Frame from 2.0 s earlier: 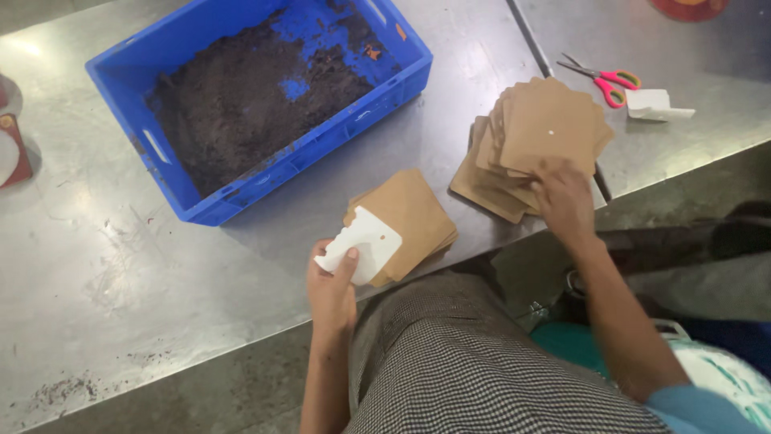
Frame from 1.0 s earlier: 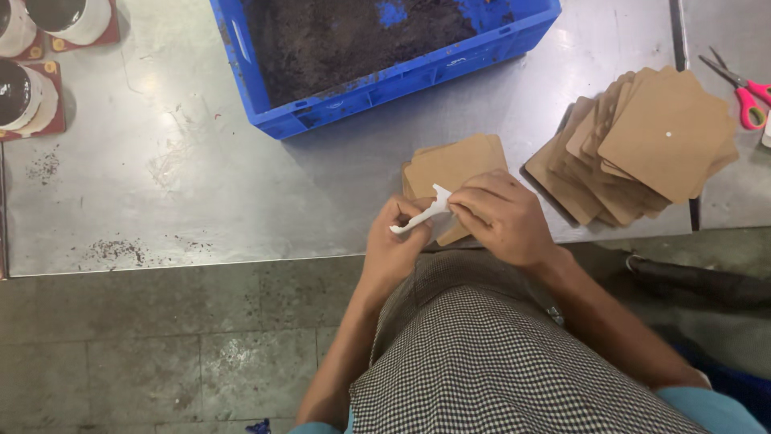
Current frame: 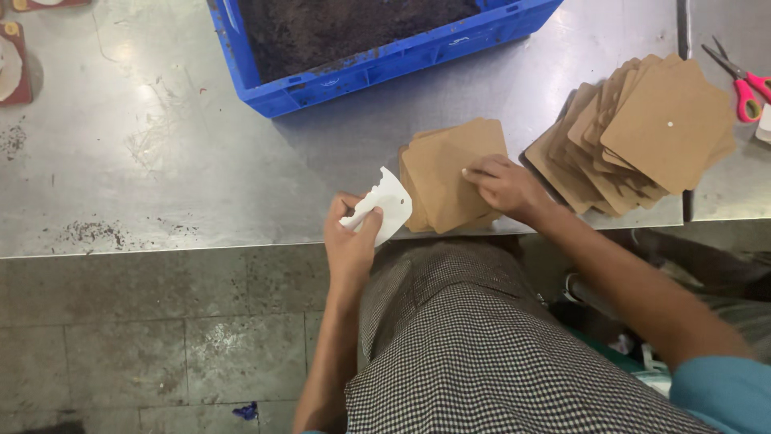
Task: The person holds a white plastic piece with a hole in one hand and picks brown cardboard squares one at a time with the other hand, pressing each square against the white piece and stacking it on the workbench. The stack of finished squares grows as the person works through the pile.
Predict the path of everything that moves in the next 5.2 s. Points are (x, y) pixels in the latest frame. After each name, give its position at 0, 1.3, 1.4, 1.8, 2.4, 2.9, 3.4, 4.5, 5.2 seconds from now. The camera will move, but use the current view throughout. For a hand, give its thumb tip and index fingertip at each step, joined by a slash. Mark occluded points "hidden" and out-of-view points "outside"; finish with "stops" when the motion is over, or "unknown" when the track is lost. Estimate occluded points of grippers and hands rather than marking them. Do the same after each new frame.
white sticker backing sheet: (384, 206) (417, 195) (425, 196) (440, 194) (427, 208) (421, 210) (419, 213) (387, 203) (402, 198)
brown cardboard square: (460, 176) (672, 131) (676, 128) stops
brown cardboard square: hidden (462, 172) (462, 172) (462, 172) (462, 172) (462, 172) (462, 172) (462, 172) (479, 172)
left hand: (377, 209)/(367, 210) (403, 199)/(390, 193) (413, 195)/(399, 191) (430, 202)/(430, 169) (422, 216)/(423, 181) (416, 222)/(423, 186) (414, 225)/(422, 189) (383, 205)/(373, 185) (388, 207)/(380, 175)
right hand: (481, 184)/(465, 174) (617, 178)/(630, 160) (616, 171)/(629, 156) (481, 190)/(481, 176) (458, 193)/(460, 183) (457, 198)/(456, 186) (453, 203)/(451, 193) (471, 192)/(465, 169) (508, 207)/(493, 188)

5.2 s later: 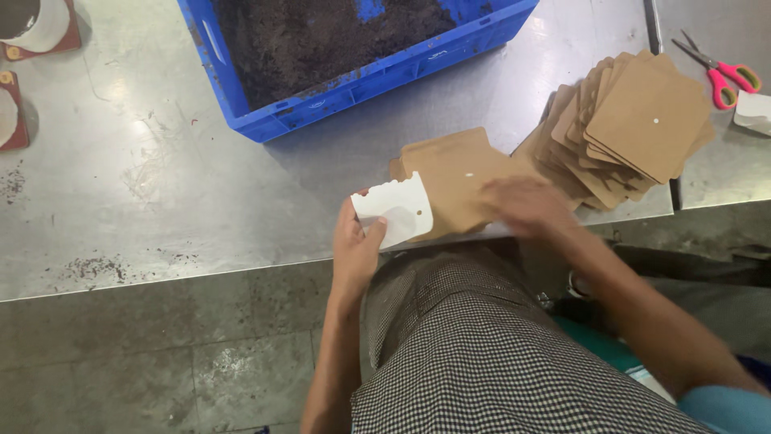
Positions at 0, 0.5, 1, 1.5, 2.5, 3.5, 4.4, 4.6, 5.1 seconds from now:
white sticker backing sheet: (395, 210) (433, 208) (454, 210) (444, 210) (368, 218) (376, 208) (544, 179) (546, 182) (523, 204)
brown cardboard square: (469, 178) (672, 114) (670, 118) (670, 118) (670, 118) (670, 118) hidden hidden hidden
brown cardboard square: hidden (452, 179) (452, 179) (452, 179) (452, 179) (459, 200) (653, 100) stops
left hand: (383, 220)/(372, 190) (417, 214)/(404, 187) (442, 215)/(431, 183) (432, 224)/(420, 185) (354, 224)/(343, 195) (357, 214)/(360, 202) (526, 192)/(517, 172) (540, 200)/(529, 179) (524, 214)/(508, 183)
right hand: (502, 210)/(485, 193) (631, 156)/(645, 138) (465, 213)/(464, 203) (445, 217)/(444, 207) (458, 174)/(458, 168) (478, 238)/(456, 220) (578, 190)/(581, 178) (564, 191)/(563, 180) (544, 211)/(538, 199)

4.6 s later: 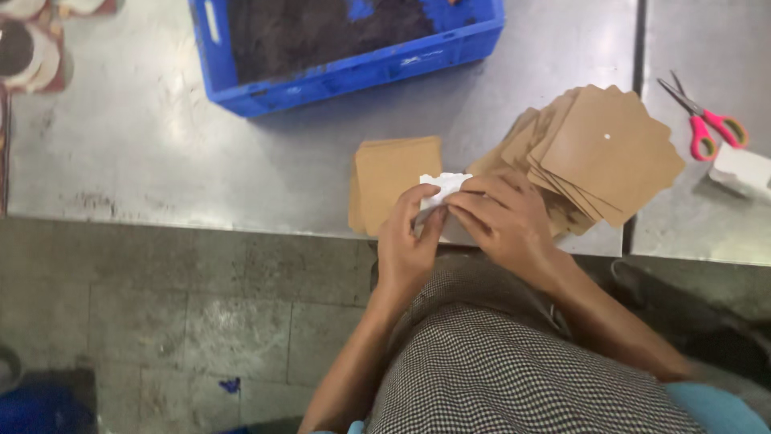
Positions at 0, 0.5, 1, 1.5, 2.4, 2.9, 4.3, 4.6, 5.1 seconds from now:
white sticker backing sheet: (443, 195) (420, 212) (329, 207) (311, 195) (314, 164) (370, 165) (291, 193) (283, 194) (303, 185)
brown cardboard square: (399, 184) (399, 184) (399, 184) (399, 184) (443, 181) (608, 145) (600, 141) stops
left hand: (440, 212)/(433, 191) (420, 222)/(408, 190) (311, 211)/(311, 197) (299, 209)/(295, 187) (300, 181)/(292, 160) (351, 172)/(350, 161) (287, 201)/(275, 174) (277, 202)/(265, 179) (297, 197)/(300, 180)
right hand: (455, 207)/(452, 196) (439, 222)/(436, 211) (411, 178)/(413, 174) (427, 201)/(418, 179) (481, 201)/(473, 187) (567, 193)/(590, 173) (403, 178)/(404, 172) (418, 200)/(406, 187) (421, 242)/(411, 198)

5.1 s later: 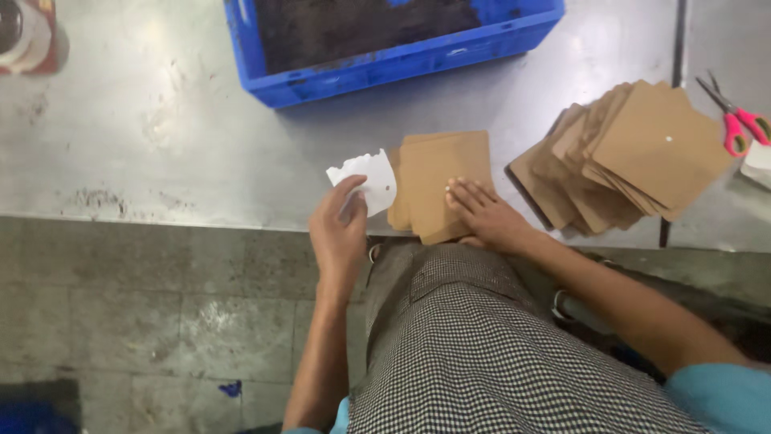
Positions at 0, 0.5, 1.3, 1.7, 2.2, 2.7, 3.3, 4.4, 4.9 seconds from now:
white sticker backing sheet: (366, 183) (399, 160) (466, 165) (417, 176) (328, 193) (342, 191) (370, 178) (435, 172) (392, 186)
brown cardboard square: (451, 192) (668, 144) (660, 131) (660, 131) (660, 131) (660, 131) (660, 131) hidden hidden
brown cardboard square: hidden (448, 183) (448, 183) (448, 183) (448, 183) (448, 183) (484, 189) (663, 136) (663, 136)
left hand: (360, 196)/(363, 178) (392, 171)/(384, 157) (457, 189)/(451, 153) (416, 201)/(415, 168) (325, 206)/(315, 185) (338, 204)/(333, 183) (364, 186)/(361, 173) (441, 186)/(434, 165) (399, 202)/(395, 182)
right hand: (460, 239)/(451, 195) (632, 169)/(625, 151) (478, 190)/(481, 177) (437, 194)/(436, 181) (450, 179)/(451, 172) (448, 210)/(452, 178) (530, 199)/(515, 191) (457, 186)/(457, 174) (426, 186)/(424, 175)

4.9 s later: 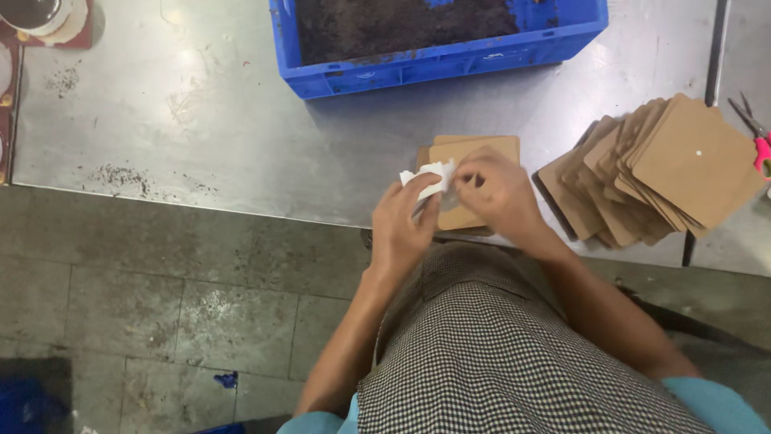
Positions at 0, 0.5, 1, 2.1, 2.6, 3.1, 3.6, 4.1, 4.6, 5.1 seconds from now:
white sticker backing sheet: (430, 182) (368, 188) (384, 185) (463, 165) (509, 186) (472, 187) (393, 188) (382, 189) (395, 189) (410, 187)
brown cardboard square: (475, 181) (475, 181) (475, 186) (723, 137) (707, 167) stops
left hand: (436, 199)/(434, 179) (369, 199)/(363, 181) (383, 198)/(379, 181) (463, 175)/(441, 140) (508, 195)/(495, 185) (479, 199)/(468, 196) (393, 199)/(384, 197) (383, 199)/(375, 201) (396, 199)/(386, 201) (409, 196)/(399, 198)
right hand: (462, 185)/(461, 174) (479, 182)/(477, 176) (480, 213)/(479, 183) (711, 192)/(713, 177) (587, 199)/(598, 191) (501, 190)/(503, 182) (491, 179)/(492, 172) (496, 208)/(489, 196) (493, 217)/(480, 197) (488, 220)/(476, 194)

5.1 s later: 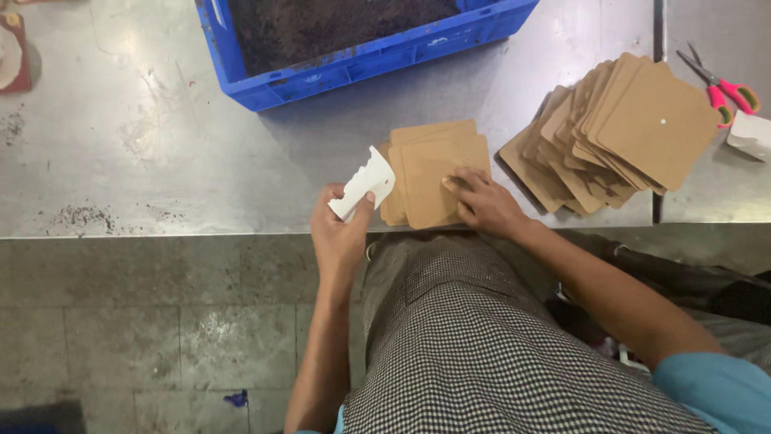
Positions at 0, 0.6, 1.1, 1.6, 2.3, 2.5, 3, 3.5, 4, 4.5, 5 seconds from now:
white sticker backing sheet: (366, 184) (367, 176) (431, 166) (428, 176) (398, 194) (395, 196) (352, 193) (353, 195) (363, 187) (405, 179) (446, 177)
brown cardboard square: (447, 181) (516, 162) (644, 116) (640, 114) (640, 114) (640, 114) (640, 114) (640, 114) (640, 114) hidden hidden
brown cardboard square: hidden (438, 169) (438, 169) (438, 169) (438, 169) (438, 169) (438, 169) (438, 169) (438, 178) (679, 99) (677, 101)
left hand: (367, 193)/(358, 198) (370, 183)/(359, 181) (429, 172)/(422, 150) (434, 189)/(425, 183) (404, 201)/(397, 199) (397, 207)/(392, 207) (350, 198)/(341, 199) (351, 202)/(342, 205) (359, 190)/(351, 191) (401, 183)/(393, 176) (443, 186)/(441, 170)
right hand: (458, 205)/(443, 181) (523, 181)/(513, 162) (629, 160)/(633, 155) (464, 176)/(465, 163) (425, 186)/(425, 175) (426, 186)/(425, 179) (442, 163)/(444, 155) (451, 187)/(441, 165) (450, 223)/(429, 191) (637, 148)/(648, 125) (491, 179)/(491, 165)

